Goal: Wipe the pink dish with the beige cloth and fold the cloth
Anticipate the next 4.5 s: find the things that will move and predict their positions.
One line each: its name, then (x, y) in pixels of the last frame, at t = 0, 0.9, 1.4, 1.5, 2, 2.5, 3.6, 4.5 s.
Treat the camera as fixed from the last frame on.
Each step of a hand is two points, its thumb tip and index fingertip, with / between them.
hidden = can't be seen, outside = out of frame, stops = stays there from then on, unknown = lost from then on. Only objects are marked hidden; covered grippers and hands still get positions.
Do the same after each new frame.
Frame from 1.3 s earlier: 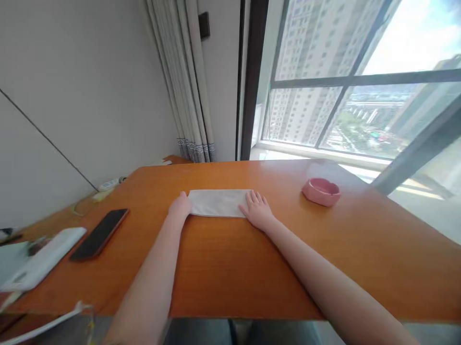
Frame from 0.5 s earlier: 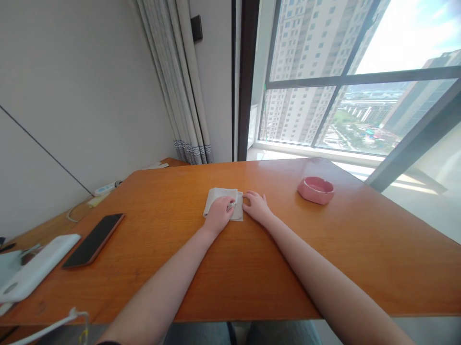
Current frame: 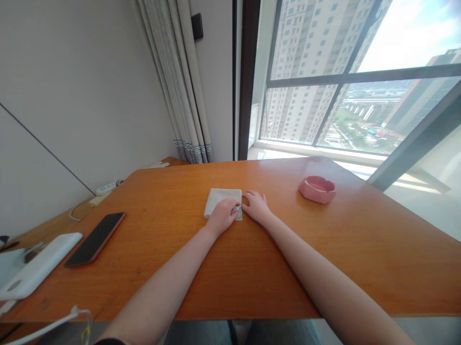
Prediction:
beige cloth: (223, 203) (228, 208) (269, 219) (288, 224) (347, 231) (352, 234) stops
left hand: (237, 211)/(241, 208) (234, 210)/(223, 198) (225, 208)/(222, 198) (226, 208)/(222, 198) (226, 208)/(222, 199) (228, 200)/(229, 202) (232, 201)/(234, 201) (234, 201)/(233, 203)
right hand: (242, 203)/(242, 197) (235, 197)/(235, 183) (250, 224)/(247, 206) (269, 229)/(263, 211) (326, 221)/(316, 212) (231, 198)/(229, 192) (231, 198)/(227, 200) (286, 190)/(301, 175)

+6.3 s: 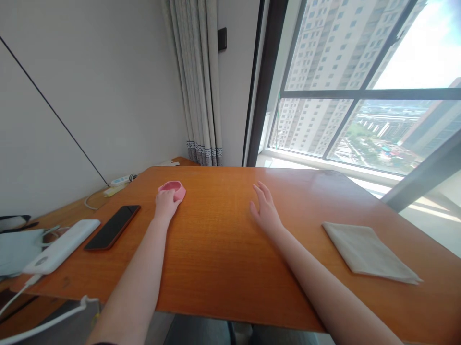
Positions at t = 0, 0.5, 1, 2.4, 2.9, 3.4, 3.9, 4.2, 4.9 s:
beige cloth: (364, 251) (360, 247) (198, 228) (148, 227) stops
pink dish: (172, 193) (171, 192) (171, 192) (171, 192) (171, 192) (171, 192) (172, 192) (182, 191) (248, 200)
left hand: (180, 200)/(176, 196) (223, 209)/(225, 204) (224, 229)/(228, 220) (249, 207)/(252, 207) (250, 208)/(253, 206) (215, 188)/(218, 183) (181, 194)/(176, 192) (187, 195)/(186, 196) (253, 211)/(252, 208)
right hand: (252, 205)/(251, 188) (338, 241)/(340, 243) (232, 232)/(223, 232) (252, 205)/(246, 203) (253, 205)/(248, 206) (251, 204)/(246, 203) (251, 205)/(246, 205) (250, 204)/(246, 204) (253, 200)/(251, 191)

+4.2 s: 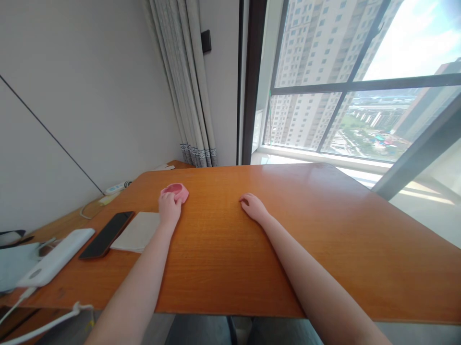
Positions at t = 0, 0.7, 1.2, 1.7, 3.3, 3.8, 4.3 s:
beige cloth: (138, 232) (138, 232) (147, 232) hidden (251, 189) (242, 202) (238, 197)
pink dish: (175, 195) (239, 198) (238, 201) (238, 201) (237, 204) (233, 201) (235, 207)
left hand: (180, 198)/(179, 199) (245, 208)/(244, 206) (140, 217)/(143, 215) unknown
right hand: (243, 202)/(239, 202) (245, 198)/(243, 189) (245, 191)/(243, 190) (250, 189)/(244, 192) (253, 193)/(247, 194) (241, 211)/(236, 207) (236, 210)/(239, 210)

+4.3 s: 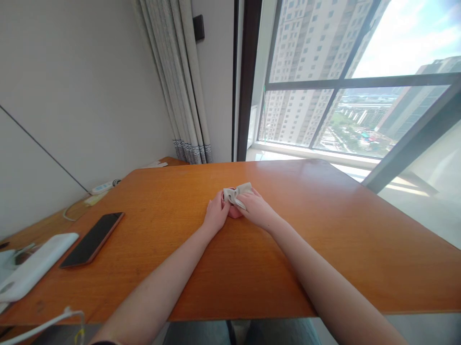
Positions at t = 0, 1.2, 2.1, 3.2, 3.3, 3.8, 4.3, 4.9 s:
beige cloth: (236, 196) (234, 199) (234, 200) (233, 202) (234, 202) (233, 203) (232, 207) (229, 205)
pink dish: (233, 205) hidden (228, 191) (226, 192) (225, 192) (225, 192) (223, 195) (221, 193)
right hand: (233, 208)/(236, 208) (232, 206)/(230, 206) (233, 206)/(231, 208) (234, 206)/(231, 207) (233, 207)/(231, 208) (234, 207)/(231, 207) (233, 210)/(229, 210) (228, 209)/(225, 209)

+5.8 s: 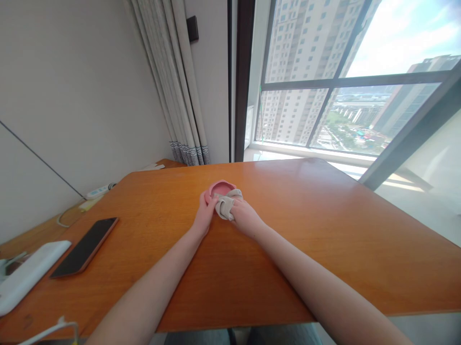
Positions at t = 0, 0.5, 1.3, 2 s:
beige cloth: (227, 205) (229, 195) (233, 195) (235, 201)
pink dish: (220, 194) (217, 200) (226, 209) (228, 215)
left hand: (217, 196)/(213, 192) (216, 195)/(218, 191) (217, 195)/(226, 191) (221, 200)/(229, 195)
right hand: (226, 213)/(218, 208) (232, 208)/(225, 192) (236, 202)/(229, 191) (235, 201)/(230, 196)

